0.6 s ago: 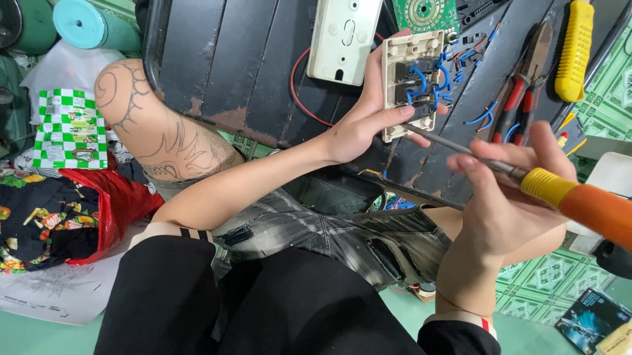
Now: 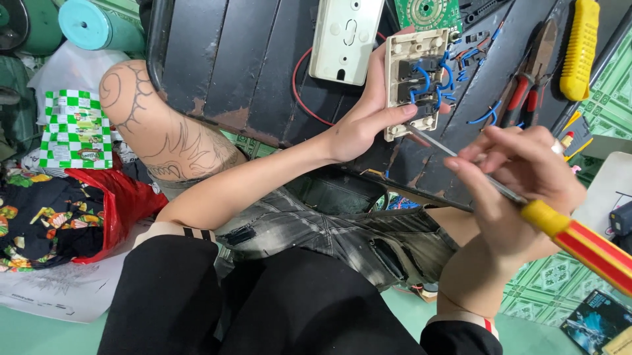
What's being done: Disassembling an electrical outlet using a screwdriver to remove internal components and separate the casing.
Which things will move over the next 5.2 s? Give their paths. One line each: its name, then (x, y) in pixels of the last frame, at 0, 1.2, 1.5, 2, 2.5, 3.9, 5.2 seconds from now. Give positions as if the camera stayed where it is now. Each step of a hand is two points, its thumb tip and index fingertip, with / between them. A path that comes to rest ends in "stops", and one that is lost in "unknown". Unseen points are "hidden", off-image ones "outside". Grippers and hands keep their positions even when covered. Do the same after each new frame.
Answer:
cream outlet faceplate with blue wires: (416, 84) (405, 65) (407, 70) (418, 106) (445, 96) (381, 43) (385, 41)
red and yellow screwdriver: (549, 220) (428, 120) (427, 122) (441, 133) (476, 140) (457, 98) (408, 123)
left hand: (415, 104)/(413, 38) (395, 107)/(394, 36) (397, 113)/(394, 36) (415, 145)/(407, 74) (456, 140)/(431, 54) (402, 73)/outside (395, 79)/outside
right hand: (448, 156)/(493, 130) (405, 125)/(418, 123) (404, 128)/(418, 126) (415, 148)/(431, 143) (425, 151)/(449, 147) (444, 106)/(453, 101) (413, 133)/(418, 121)

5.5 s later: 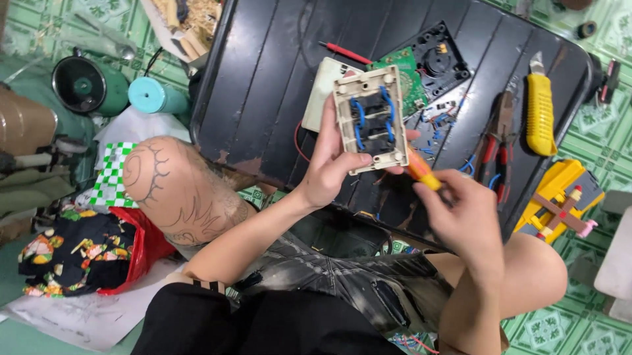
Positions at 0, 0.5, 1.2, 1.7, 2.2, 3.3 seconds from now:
cream outlet faceplate with blue wires: (370, 120) (386, 132) (403, 150) (406, 148) (392, 136) (402, 147)
red and yellow screwdriver: (425, 176) (532, 247) (425, 206) (430, 201) (599, 257) (509, 282)
left hand: (373, 153)/(358, 83) (369, 155)/(379, 95) (403, 183)/(403, 113) (398, 178)/(406, 112) (408, 179)/(397, 105) (411, 180)/(395, 100)
right hand: (420, 186)/(423, 185) (484, 207)/(495, 211) (406, 188)/(433, 170) (392, 188)/(430, 172) (600, 268)/(586, 237) (488, 268)/(492, 250)

